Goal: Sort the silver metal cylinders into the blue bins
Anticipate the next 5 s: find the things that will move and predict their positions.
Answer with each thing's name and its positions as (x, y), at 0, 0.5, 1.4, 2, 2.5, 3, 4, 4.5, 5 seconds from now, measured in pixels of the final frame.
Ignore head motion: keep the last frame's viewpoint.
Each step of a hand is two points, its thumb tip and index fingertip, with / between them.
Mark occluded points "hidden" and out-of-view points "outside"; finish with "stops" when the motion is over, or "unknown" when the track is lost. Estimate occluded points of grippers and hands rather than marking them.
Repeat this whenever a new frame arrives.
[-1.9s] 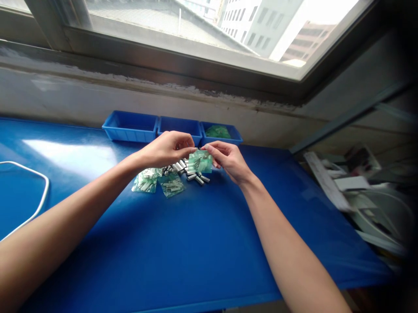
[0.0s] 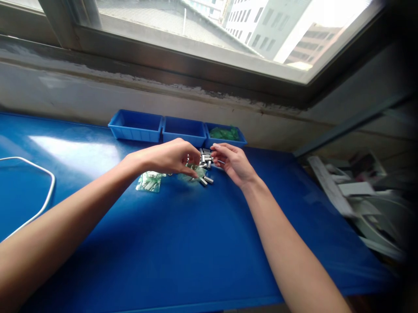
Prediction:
green circuit board: (193, 173) (204, 155) hidden hidden hidden hidden hidden hidden hidden
green circuit board: (149, 183) (149, 183) (149, 183) (150, 179) (187, 171) (183, 180) (183, 180) (194, 159) (199, 152)
green circuit board: (155, 175) (155, 175) (155, 175) (156, 171) (184, 155) (194, 151) hidden hidden hidden
left hand: (198, 177)/(193, 171) (202, 154)/(200, 146) (171, 181)/(173, 156) (157, 182)/(172, 159) (189, 168)/(193, 149) (199, 158)/(205, 133) (190, 184)/(187, 169) (195, 167)/(193, 159) (201, 156)/(198, 150)
right hand: (214, 145)/(212, 148) (206, 156)/(205, 157) (216, 142)/(218, 141) (214, 143)/(213, 143) (203, 150)/(200, 154) (199, 158)/(200, 158) (224, 138)/(225, 141) (213, 144)/(212, 150) (204, 158)/(202, 159)

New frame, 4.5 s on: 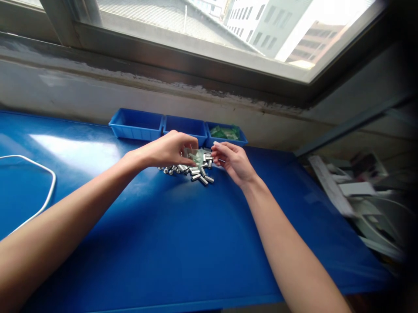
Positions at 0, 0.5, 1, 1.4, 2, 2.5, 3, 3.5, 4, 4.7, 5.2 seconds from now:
green circuit board: (195, 158) (200, 151) (223, 132) hidden hidden hidden hidden hidden hidden hidden hidden
pile of silver metal cylinders: (191, 169) (191, 169) (191, 169) (191, 169) (191, 169) (187, 161) (180, 160) (180, 160) (175, 158) (179, 159) (179, 159)
left hand: (196, 167)/(194, 159) (202, 155)/(199, 150) (200, 146)/(195, 145) (195, 157)/(193, 157) (181, 169)/(170, 162) (166, 174)/(164, 165) (160, 169)/(156, 157) (156, 161)/(158, 161) (154, 158)/(157, 160) (164, 140)/(166, 140) (158, 127)/(159, 128)
right hand: (214, 143)/(213, 149) (205, 157)/(203, 158) (225, 137)/(227, 138) (226, 137)/(226, 132) (200, 165)/(197, 156) (200, 159)/(198, 151) (185, 184)/(182, 155) (187, 181)/(184, 158) (183, 160)/(180, 152) (190, 156)/(184, 154) (188, 156)/(184, 157)

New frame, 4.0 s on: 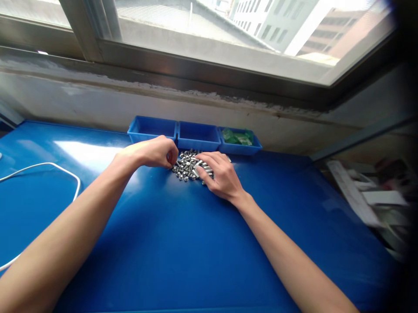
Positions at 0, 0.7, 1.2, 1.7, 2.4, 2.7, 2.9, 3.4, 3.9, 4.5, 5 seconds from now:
left hand: (169, 165)/(172, 167) (181, 149)/(182, 148) (174, 136)/(174, 137) (173, 163)/(179, 163) (178, 163)/(180, 162) (180, 162)/(188, 162) (181, 157)/(186, 156) (176, 138)/(179, 131) (171, 167)/(176, 167) (172, 162)/(177, 164) (164, 129)/(163, 127)
right hand: (198, 168)/(194, 159) (206, 165)/(200, 163) (203, 164)/(199, 165) (200, 165)/(197, 166) (199, 167)/(195, 166) stops

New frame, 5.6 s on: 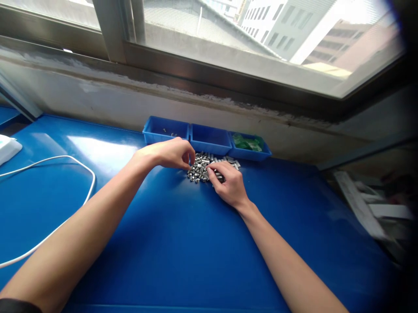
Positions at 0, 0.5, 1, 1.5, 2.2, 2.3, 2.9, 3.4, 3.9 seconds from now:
small silver cylinder: hidden hidden (188, 160) (174, 129) hidden hidden hidden hidden hidden
small silver cylinder: hidden hidden (184, 172) (184, 172) (187, 176) (188, 175) (194, 162) hidden hidden
left hand: (188, 167)/(192, 167) (184, 169)/(188, 171) (188, 161)/(190, 159) (181, 126)/(177, 125) (186, 177)/(185, 178) (186, 176)/(185, 178) (195, 164)/(193, 165) (194, 144)/(190, 143) (194, 158)/(194, 155)
right hand: (209, 171)/(206, 171) (209, 168)/(206, 168) (208, 159)/(205, 161) (205, 163)/(202, 165) (203, 164)/(202, 167) (203, 164)/(201, 167) (202, 163)/(200, 166) (203, 163)/(201, 166) (206, 161)/(203, 164)

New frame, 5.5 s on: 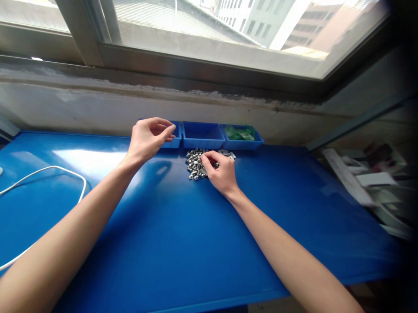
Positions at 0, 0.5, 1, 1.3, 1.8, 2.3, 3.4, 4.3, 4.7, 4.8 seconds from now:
left hand: (180, 129)/(175, 130) (187, 173)/(189, 173) (186, 169)/(186, 170) (185, 170)/(188, 170) (191, 158)/(192, 157) (185, 140)/(183, 140) (198, 160)/(193, 161) (191, 168)/(198, 165) (194, 162)/(194, 163) (197, 160)/(194, 161)

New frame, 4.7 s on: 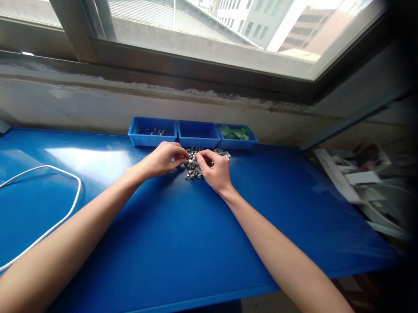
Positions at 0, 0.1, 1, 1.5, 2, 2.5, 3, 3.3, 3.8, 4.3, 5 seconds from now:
left hand: (189, 160)/(189, 161) (192, 158)/(189, 159) (168, 129)/(169, 124) (181, 162)/(186, 163) (194, 152)/(190, 155) (170, 125)/(167, 122) (189, 161)/(194, 159) (184, 163)/(191, 161) (181, 160)/(184, 160) (191, 150)/(184, 152) (183, 147)/(184, 144)

